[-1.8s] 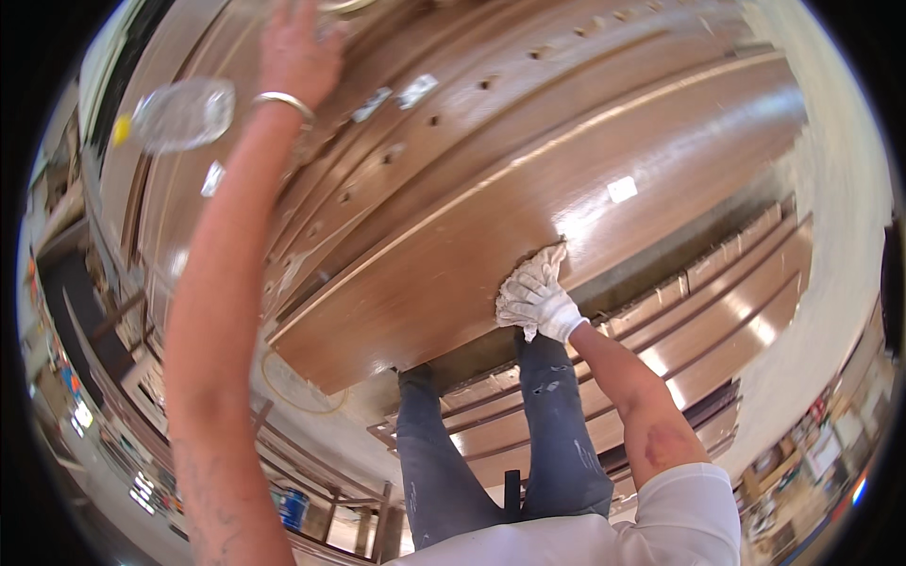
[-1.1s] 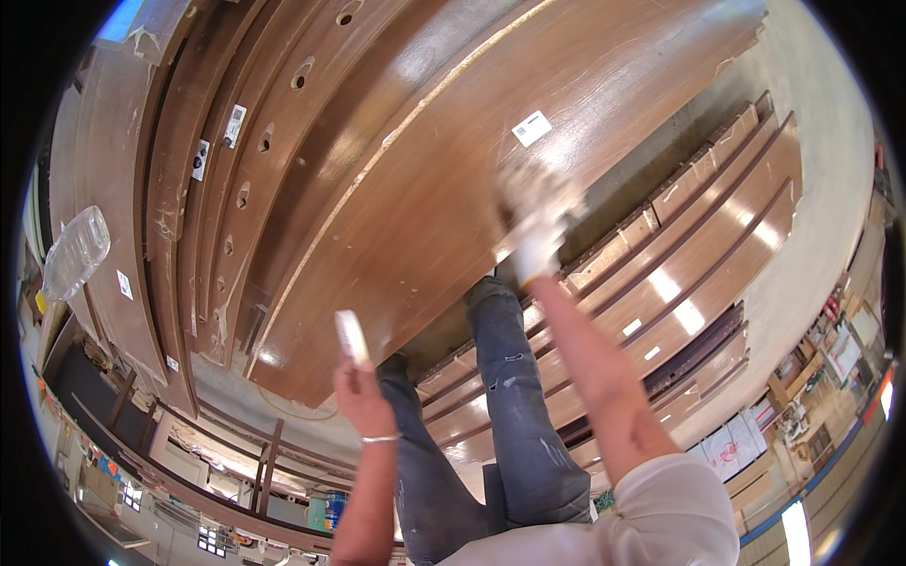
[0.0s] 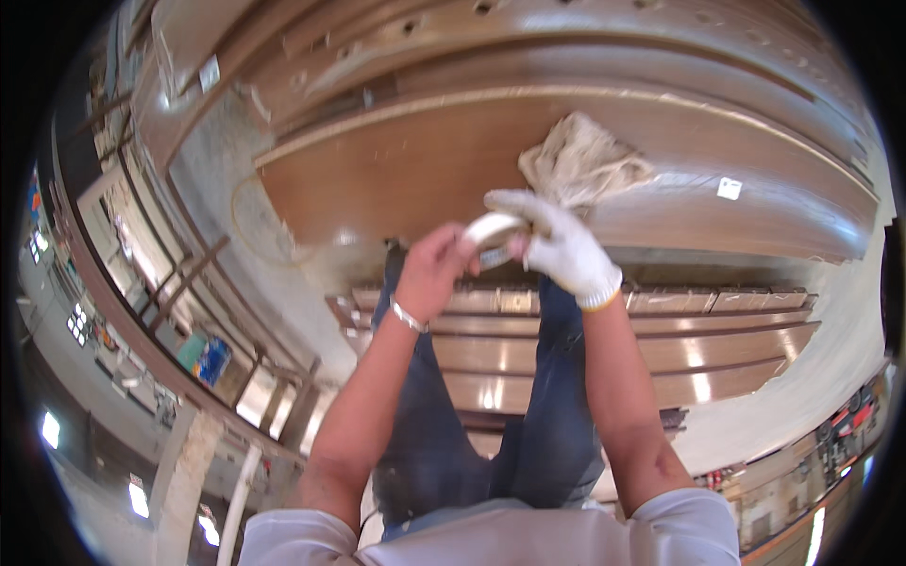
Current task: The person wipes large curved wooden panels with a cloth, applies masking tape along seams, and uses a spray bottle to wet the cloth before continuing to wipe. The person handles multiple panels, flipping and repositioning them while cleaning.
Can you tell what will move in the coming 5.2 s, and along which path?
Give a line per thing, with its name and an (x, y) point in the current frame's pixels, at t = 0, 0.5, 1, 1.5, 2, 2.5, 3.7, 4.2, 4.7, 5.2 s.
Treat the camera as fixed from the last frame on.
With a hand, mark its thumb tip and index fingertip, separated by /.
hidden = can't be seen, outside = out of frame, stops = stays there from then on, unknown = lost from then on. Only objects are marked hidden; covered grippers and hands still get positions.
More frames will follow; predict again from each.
roll of masking tape: (494, 238) (499, 213) (493, 247) (486, 246) (449, 258) (447, 266) (416, 314) (438, 285) (445, 266) (450, 259)
left hand: (469, 241)/(477, 246) (474, 197)/(481, 189) (482, 252)/(488, 227) (463, 246)/(472, 216) (436, 236)/(440, 215) (424, 252)/(426, 232) (394, 290)/(386, 288) (432, 314)/(412, 318) (432, 293)/(422, 295) (435, 285)/(428, 287)
right hand: (514, 246)/(500, 198) (513, 210)/(494, 180) (502, 264)/(490, 209) (512, 275)/(483, 207) (454, 305)/(444, 238) (471, 306)/(449, 266) (433, 343)/(411, 311) (466, 298)/(443, 286) (468, 280)/(437, 279) (470, 273)/(440, 268)

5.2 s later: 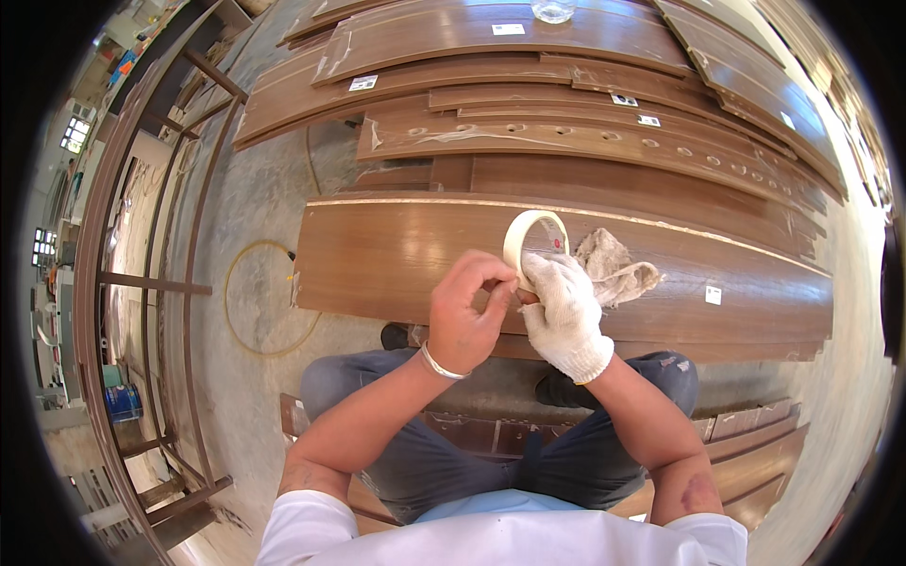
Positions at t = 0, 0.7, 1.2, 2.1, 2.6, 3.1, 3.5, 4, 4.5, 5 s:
roll of masking tape: (535, 250) (509, 270) (506, 304) (462, 282) (459, 284) (458, 284) (457, 286) (458, 279) (486, 285) (542, 233)
small piece of masking tape: hidden hidden (478, 287) (324, 206) (332, 198) stops
left hand: (511, 280)/(509, 271) (491, 270)/(488, 266) (498, 284)/(498, 266) (343, 207)/(345, 207) (342, 202)/(335, 196) (342, 204)/(333, 198) (326, 197)/(314, 201) (353, 201)/(317, 194) (467, 299)/(465, 271) (542, 272)/(538, 218)
right hand: (533, 300)/(524, 257) (510, 283)/(510, 271) (501, 288)/(495, 290) (476, 257)/(462, 270) (476, 256)/(464, 270) (475, 258)/(463, 269) (471, 261)/(462, 270) (472, 255)/(461, 260) (504, 265)/(491, 261) (542, 277)/(535, 234)

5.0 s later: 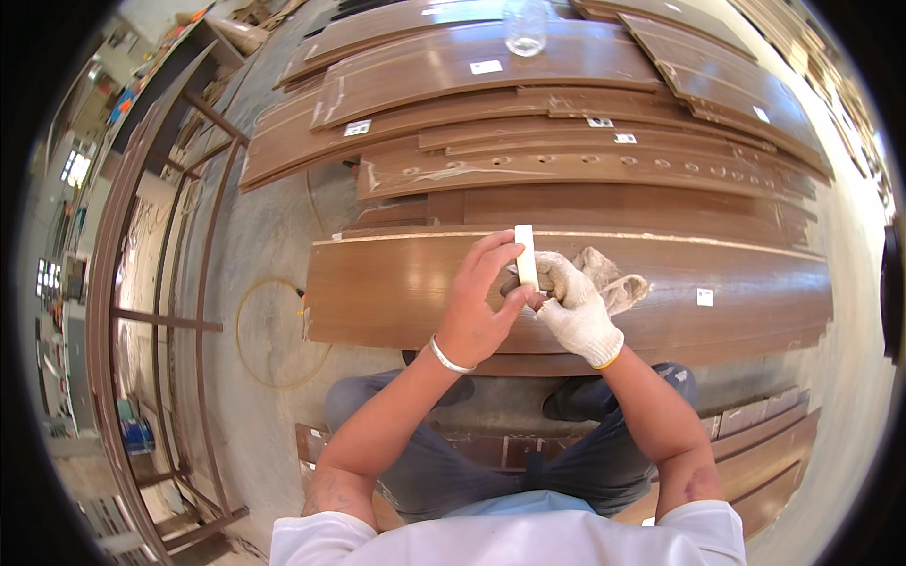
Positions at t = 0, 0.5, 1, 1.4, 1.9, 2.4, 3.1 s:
roll of masking tape: (527, 259) (550, 264) (544, 274) (547, 273) (549, 273) (542, 277) (606, 260)
left hand: (529, 293)/(520, 246) (530, 294)/(529, 274) (524, 300)/(521, 287) (527, 295)/(523, 288) (526, 290)/(524, 285) (522, 289)/(517, 277) (589, 260)/(589, 258)
right hand: (531, 298)/(522, 260) (547, 308)/(543, 269) (528, 315)/(535, 276) (531, 314)/(538, 274) (537, 311)/(539, 276) (542, 292)/(536, 286) (604, 274)/(599, 276)

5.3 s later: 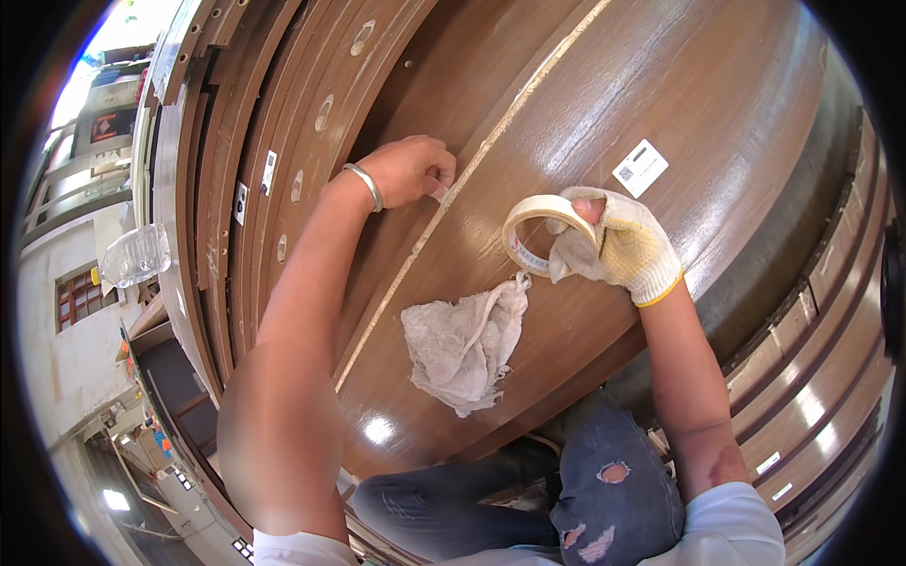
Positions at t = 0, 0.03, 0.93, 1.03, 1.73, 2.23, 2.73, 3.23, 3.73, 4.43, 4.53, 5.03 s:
left hand: (434, 190)/(434, 187) (434, 190)/(435, 188) (432, 189)/(434, 186) (434, 189)/(435, 184) (450, 180)/(445, 168) (442, 195)/(429, 193) (456, 180)/(447, 173) (530, 270)/(524, 252) (535, 267)/(531, 255) (539, 262)/(537, 249) (540, 260)/(538, 247) (532, 257)/(530, 247)
right hand: (584, 197)/(559, 215) (584, 197)/(559, 214) (575, 202)/(549, 212) (576, 202)/(550, 213) (578, 200)/(553, 217) (579, 195)/(555, 214) (560, 261)/(544, 231) (548, 277)/(535, 231) (553, 274)/(538, 232) (550, 271)/(541, 224) stops

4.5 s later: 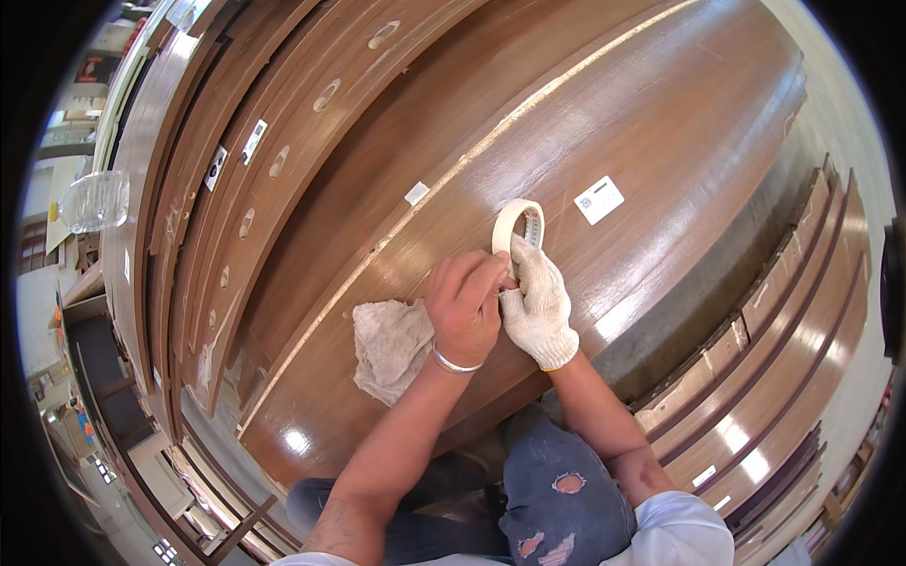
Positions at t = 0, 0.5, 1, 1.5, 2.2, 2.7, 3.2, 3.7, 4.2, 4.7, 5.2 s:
roll of masking tape: (518, 235) (516, 236) (514, 237) (510, 236) (508, 236) (502, 242) (502, 242) (539, 258) (537, 263) stops
small piece of masking tape: hidden hidden hidden hidden (484, 254) (486, 274) (488, 289) (460, 147) stops
left hand: (500, 269)/(501, 256) (493, 265)/(494, 255) (487, 268)/(488, 253) (490, 264)/(492, 250) (495, 252)/(493, 248) (497, 267)/(491, 269) (505, 262)/(494, 264) (460, 140)/(459, 141) (460, 144)/(457, 143) (459, 149)/(457, 144) (453, 148)/(452, 146)
right hand: (506, 281)/(505, 237) (501, 280)/(504, 238) (503, 272)/(502, 251) (505, 276)/(501, 246) (507, 263)/(505, 241) (499, 270)/(501, 249) (525, 242)/(512, 253) (586, 237)/(556, 249) (582, 237)/(551, 252) (578, 237)/(548, 252) (581, 245)/(541, 248)

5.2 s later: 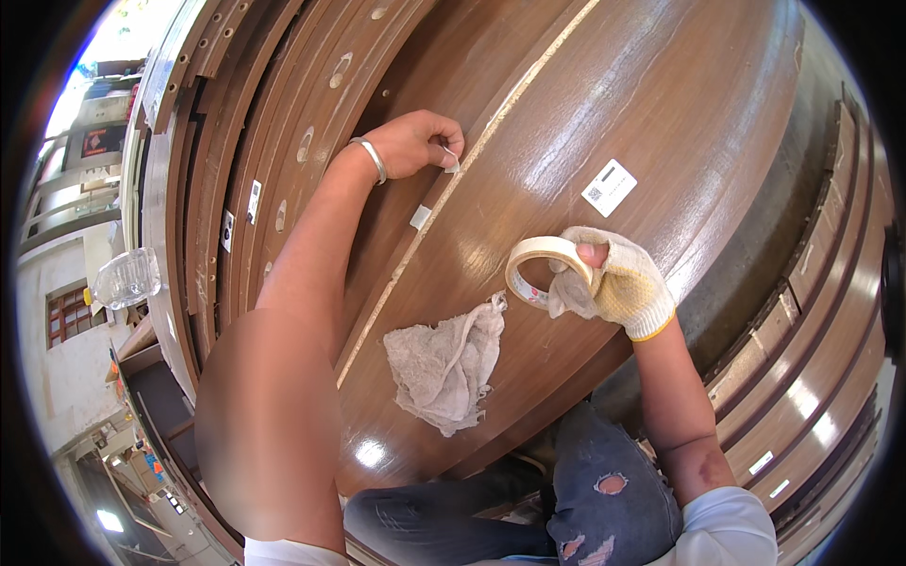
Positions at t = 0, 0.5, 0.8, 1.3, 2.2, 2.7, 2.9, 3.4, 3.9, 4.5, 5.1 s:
roll of masking tape: (548, 273) (548, 273) (548, 273) (549, 273) (546, 276) (544, 278) (544, 278) (544, 278) (549, 276) (550, 269) (525, 287)
small piece of masking tape: (452, 161) (452, 161) (452, 160) (453, 160) (497, 100) stops
left hand: (451, 161)/(448, 159) (452, 161)/(449, 158) (454, 161)/(450, 158) (458, 162)/(453, 158) (502, 97)/(493, 96) (499, 97)/(491, 87) (505, 93)/(495, 79) (520, 87)/(500, 81) (492, 118)/(472, 103) (511, 145)/(495, 103) (532, 324)/(520, 293)
right hand: (592, 245)/(554, 252) (591, 246)/(554, 253) (591, 245)/(554, 252) (588, 242)/(556, 253) (584, 249)/(549, 260) (580, 249)/(548, 261) (579, 246)/(555, 265) (581, 247)/(551, 261) (589, 242)/(560, 257) (594, 240)/(562, 248) (535, 324)/(525, 287)

